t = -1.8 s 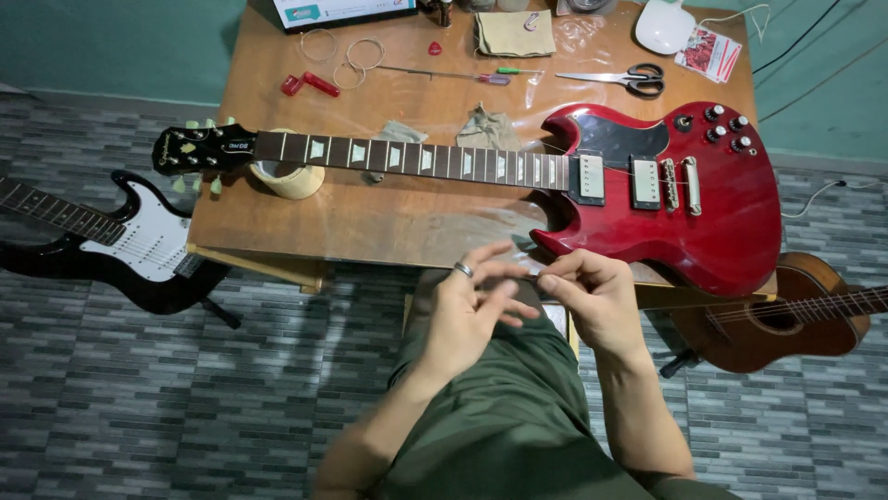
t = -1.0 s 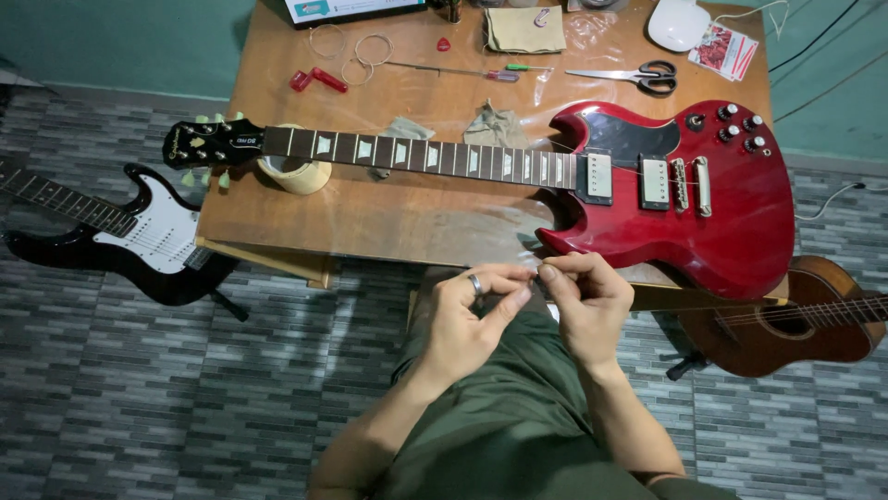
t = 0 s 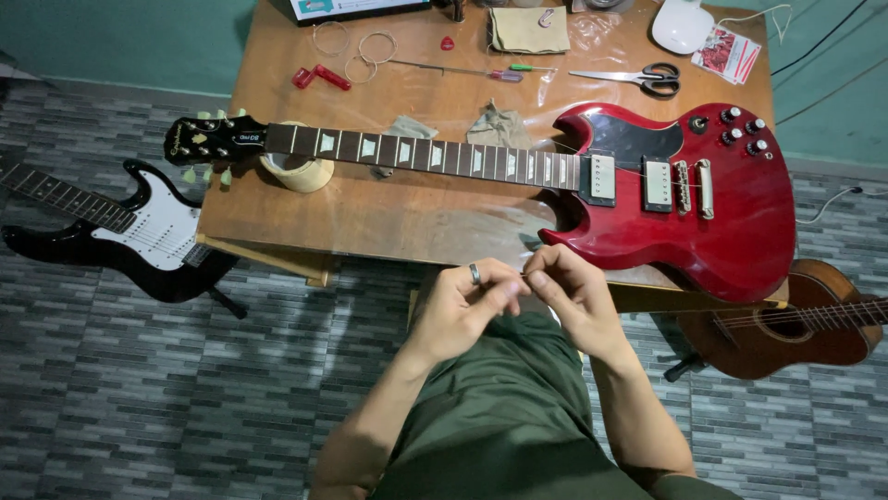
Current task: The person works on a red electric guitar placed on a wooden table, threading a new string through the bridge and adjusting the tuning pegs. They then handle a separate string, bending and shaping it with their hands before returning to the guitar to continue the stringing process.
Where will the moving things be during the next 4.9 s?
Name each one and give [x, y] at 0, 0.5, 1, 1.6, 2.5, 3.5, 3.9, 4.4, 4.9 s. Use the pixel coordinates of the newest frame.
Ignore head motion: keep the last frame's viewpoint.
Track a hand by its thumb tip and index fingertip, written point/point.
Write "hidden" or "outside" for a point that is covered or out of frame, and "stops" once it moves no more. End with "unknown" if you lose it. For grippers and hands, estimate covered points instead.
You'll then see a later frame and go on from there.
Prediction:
thin metal guitar string: [523, 279] [510, 291] [507, 287] [518, 299] [523, 285] [496, 286] [496, 291] [443, 276] [431, 274]
left hand: [521, 281]/[527, 296] [502, 297]/[508, 282] [503, 293]/[506, 288] [510, 310]/[511, 303] [500, 292]/[513, 288] [492, 293]/[496, 287] [481, 305]/[498, 290] [440, 289]/[435, 293] [426, 277]/[441, 306]
right hand: [534, 271]/[524, 277] [519, 295]/[511, 301] [513, 287]/[506, 293] [527, 297]/[529, 306] [535, 281]/[527, 283] [501, 288]/[494, 289] [502, 289]/[494, 289] [451, 276]/[446, 279] [434, 271]/[428, 268]

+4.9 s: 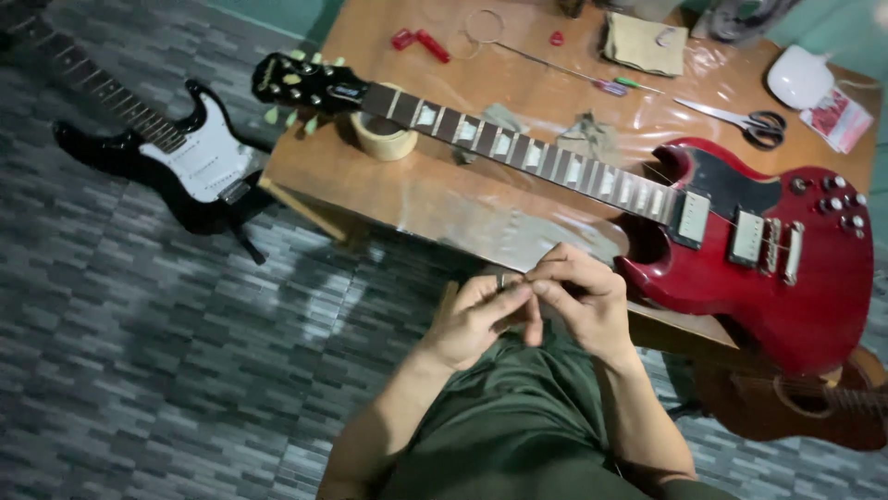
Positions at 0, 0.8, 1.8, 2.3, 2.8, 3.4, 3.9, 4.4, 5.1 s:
thin metal guitar string: [530, 283] [673, 285] [580, 292] [584, 263] [597, 261] [588, 251] [596, 248] [586, 286] [575, 293]
left hand: [528, 286]/[538, 320] [660, 276]/[633, 321] [581, 262]/[591, 288] [571, 254]/[570, 282] [578, 247]/[589, 271] [570, 240]/[583, 258] [552, 234]/[561, 253] [542, 243]/[548, 267] [527, 232]/[523, 250]
right hand: [532, 280]/[524, 275] [679, 293]/[680, 287] [583, 326]/[582, 333] [605, 263]/[584, 265] [622, 255]/[606, 257] [626, 249]/[599, 255] [641, 257]/[629, 245] [602, 300]/[611, 290] [595, 313]/[605, 306]

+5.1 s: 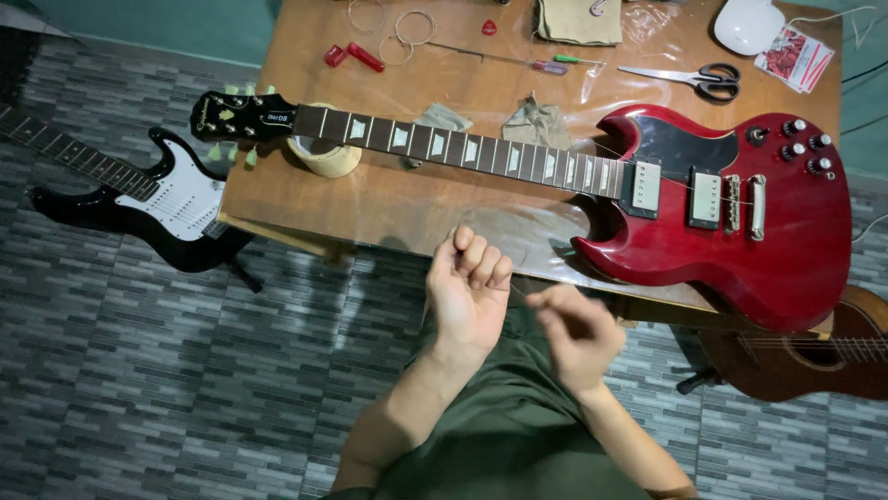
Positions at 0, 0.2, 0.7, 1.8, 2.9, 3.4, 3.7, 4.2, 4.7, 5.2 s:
thin metal guitar string: [516, 287] [509, 304] [522, 278] [522, 279] [546, 291] [552, 331] [560, 341] [558, 289] [555, 314] [575, 333]
left hand: [460, 234]/[458, 253] [456, 231]/[457, 250] [465, 229]/[464, 260] [480, 314]/[519, 282] [532, 259]/[551, 283] [569, 326]/[586, 287] [561, 377]/[582, 333] [557, 308]/[569, 251] [551, 279]/[572, 298] [567, 361]/[572, 352]
right hand: [540, 304]/[548, 297] [530, 304]/[516, 307] [524, 292]/[531, 268] [534, 279]/[542, 292] [556, 296]/[556, 306] [574, 329]/[587, 339] [576, 356]/[583, 362] [578, 280]/[568, 279] [582, 313]/[572, 307] [588, 332]/[577, 328]

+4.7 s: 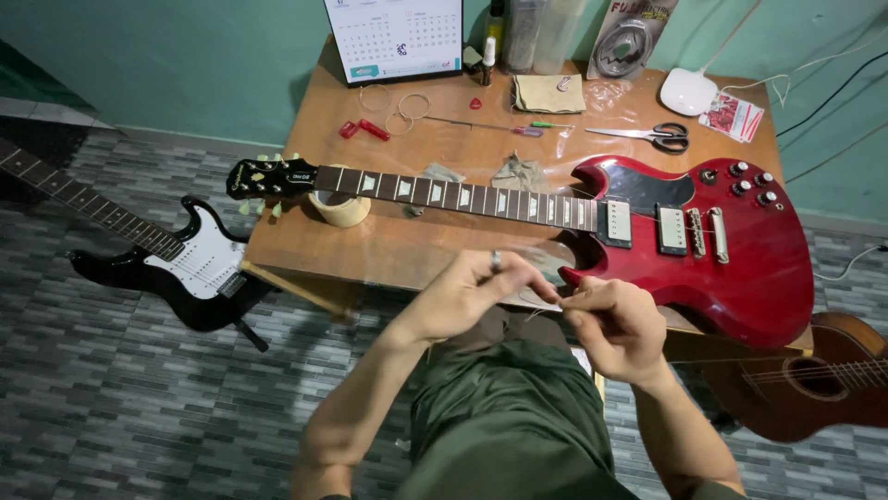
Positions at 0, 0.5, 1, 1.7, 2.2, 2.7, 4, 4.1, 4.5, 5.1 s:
thin metal guitar string: [544, 308] [561, 319] [561, 321] [557, 290] [546, 295] [559, 314] [545, 293] [548, 289] [550, 283] [544, 279]
left hand: [536, 271]/[555, 289] [553, 333]/[558, 328] [550, 333]/[557, 324] [547, 300]/[557, 264] [501, 320]/[506, 308] [558, 322]/[555, 311] [542, 305]/[552, 290] [544, 286]/[549, 279] stops
right hand: [568, 310]/[560, 306] [574, 324]/[566, 324] [574, 320]/[566, 317] [581, 288]/[579, 284] [579, 299]/[576, 291] [559, 316]/[560, 314] [551, 291]/[546, 295] [553, 287]/[547, 288] [567, 282]/[566, 277] [551, 280]/[543, 278]

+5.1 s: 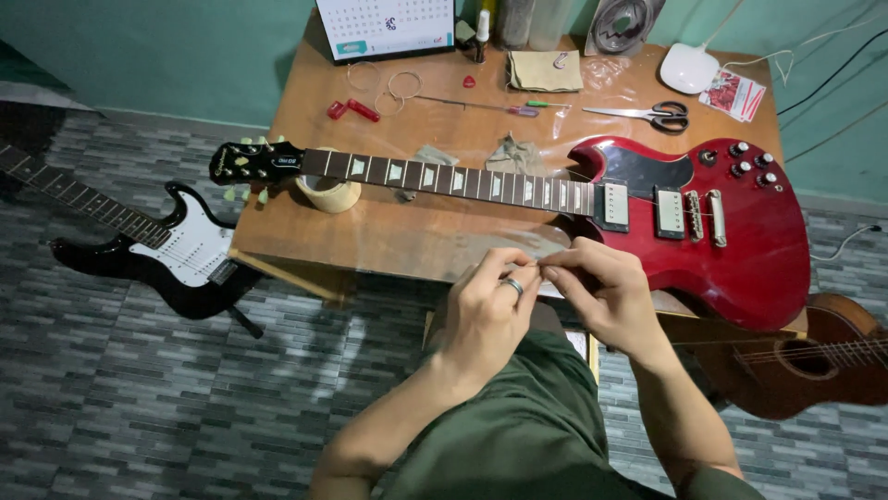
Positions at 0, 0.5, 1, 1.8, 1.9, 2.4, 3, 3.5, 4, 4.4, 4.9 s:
thin metal guitar string: [538, 265] [539, 269] [532, 259] [548, 289] [543, 291] [541, 297] [551, 317] [544, 292] [529, 281] [522, 271] [524, 265]
left hand: [538, 272]/[539, 270] [520, 250]/[523, 259] [525, 262]/[527, 258] [550, 292]/[556, 283] [543, 297]/[546, 291] [542, 301]/[551, 289] [543, 316]/[546, 326] [539, 302]/[548, 304] [514, 290]/[527, 274] [514, 271]/[507, 279] [511, 278]/[506, 280]
right hand: [546, 266]/[538, 264] [548, 266]/[543, 266] [543, 260]/[536, 260] [542, 294]/[541, 297] [542, 291]/[537, 296] [542, 299]/[539, 302] [557, 325]/[556, 325] [547, 299]/[545, 297] [535, 286]/[534, 285] [533, 279]/[530, 276] [538, 263]/[531, 261]

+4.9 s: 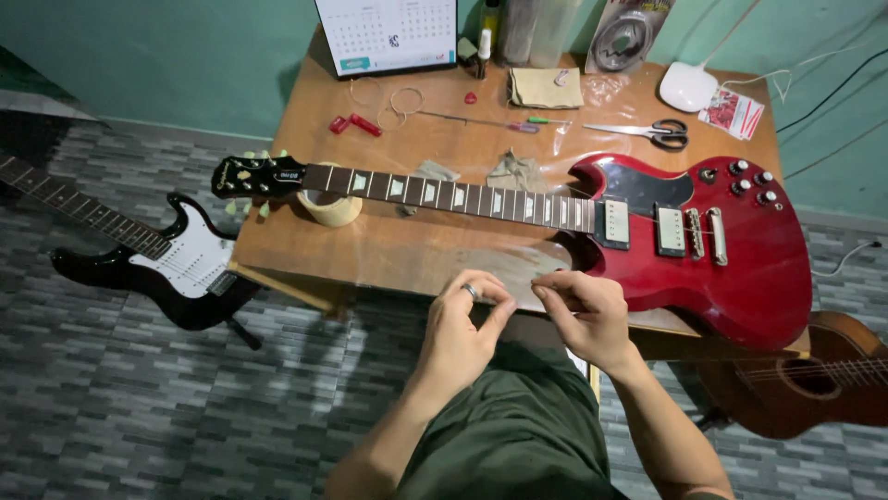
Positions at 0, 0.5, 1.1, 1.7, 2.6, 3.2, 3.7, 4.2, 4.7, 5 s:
thin metal guitar string: [524, 289] [531, 291] [530, 289] [521, 287] [529, 295] [525, 315] [525, 321] [529, 288] [520, 297] [524, 311]
left hand: [512, 302]/[507, 303] [505, 288]/[518, 286] [518, 304]/[520, 306] [504, 266]/[508, 276] [486, 248]/[523, 298] [513, 327]/[524, 331] [514, 351]/[516, 345] [520, 296]/[518, 276] [509, 305]/[491, 262] [513, 306]/[520, 306]
right hand: [539, 286]/[532, 285] [543, 290]/[537, 289] [544, 286]/[545, 280] [532, 286]/[528, 280] [541, 289]/[536, 290] [537, 305]/[531, 305] [530, 332]/[526, 326] [540, 284]/[532, 280] [521, 293]/[519, 293] [533, 313]/[529, 312]

